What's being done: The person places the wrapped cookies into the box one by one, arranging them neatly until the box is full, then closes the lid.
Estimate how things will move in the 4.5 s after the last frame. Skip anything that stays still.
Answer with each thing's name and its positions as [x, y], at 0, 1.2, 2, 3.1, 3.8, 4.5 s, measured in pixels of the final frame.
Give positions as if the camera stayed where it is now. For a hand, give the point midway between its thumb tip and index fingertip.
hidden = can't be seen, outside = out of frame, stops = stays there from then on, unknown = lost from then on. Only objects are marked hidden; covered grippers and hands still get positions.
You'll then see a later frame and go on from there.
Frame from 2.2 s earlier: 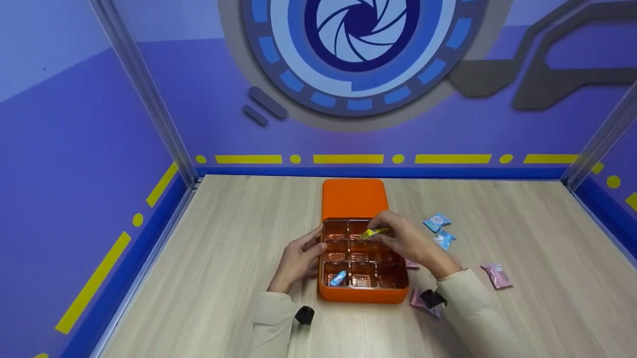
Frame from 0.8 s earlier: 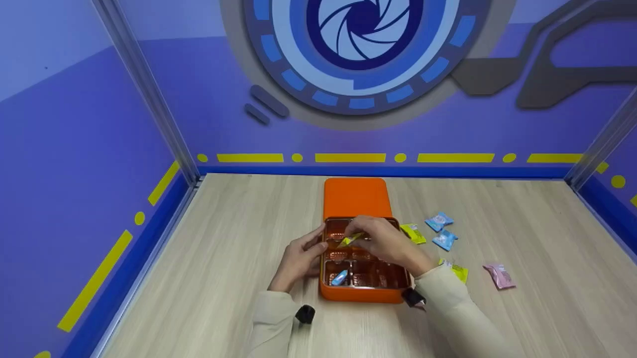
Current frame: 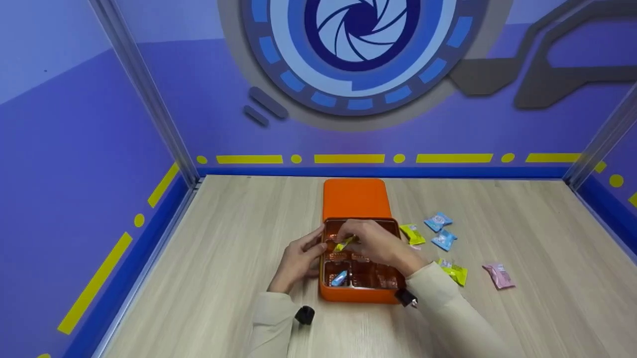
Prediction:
right hand: [344, 248] [342, 253] [341, 252] [357, 241] [376, 231] [389, 226]

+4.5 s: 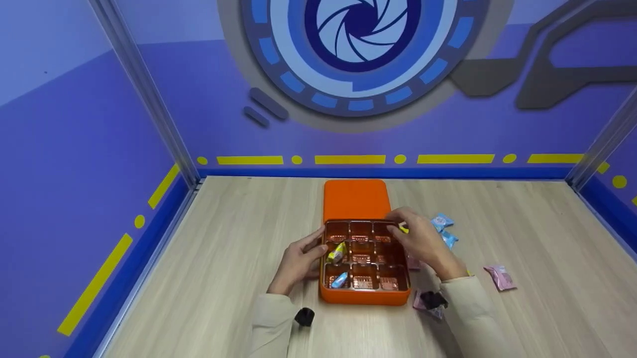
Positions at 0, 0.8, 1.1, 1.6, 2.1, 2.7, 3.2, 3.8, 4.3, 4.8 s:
right hand: [390, 227] [403, 226] [408, 228] [410, 233] [411, 238] [411, 240] [413, 239] [412, 236] stops

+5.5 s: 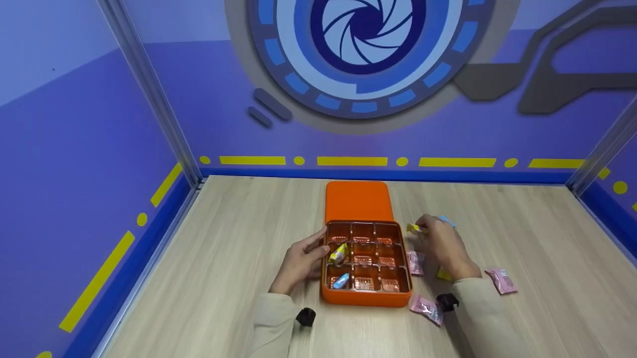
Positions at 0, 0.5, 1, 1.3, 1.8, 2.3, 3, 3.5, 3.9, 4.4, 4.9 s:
yellow wrapped cookie: [417, 229] [418, 225] [417, 223] [417, 222] [412, 222] [402, 226] [391, 230] [384, 233] [381, 235] [375, 240] [373, 244]
right hand: [417, 233] [419, 230] [419, 226] [418, 225] [412, 226] [403, 229] [394, 233] [388, 236] [385, 238] [379, 243] [375, 248]

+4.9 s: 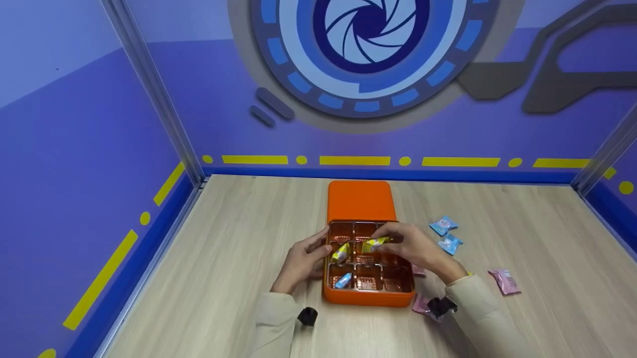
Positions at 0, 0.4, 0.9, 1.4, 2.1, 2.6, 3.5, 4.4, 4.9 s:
yellow wrapped cookie: [375, 244] [373, 245] [370, 249] [368, 251] stops
right hand: [378, 248] [375, 250] [372, 252] [370, 255] [371, 252] [373, 250] [386, 246] [402, 245] [411, 246]

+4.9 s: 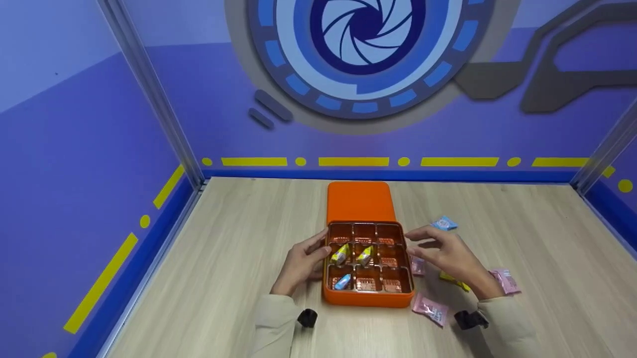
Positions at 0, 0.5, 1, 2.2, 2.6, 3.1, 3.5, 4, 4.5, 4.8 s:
right hand: [411, 247] [416, 249] [417, 250] [416, 255] [416, 258] [418, 262] [419, 262] [422, 258] stops

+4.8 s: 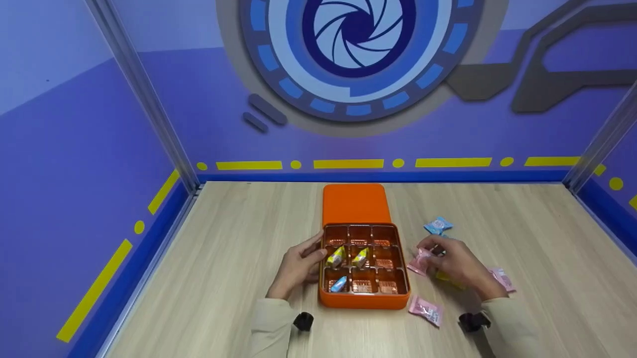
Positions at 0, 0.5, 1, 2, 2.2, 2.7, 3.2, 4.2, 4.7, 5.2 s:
pink wrapped cookie: [420, 261] [420, 259] [420, 257] [421, 256] [421, 255] [421, 252] [419, 244] [406, 234] [395, 229] [385, 226]
right hand: [422, 257] [425, 256] [424, 257] [426, 257] [427, 256] [425, 254] [426, 248] [411, 238] [402, 232] [390, 229]

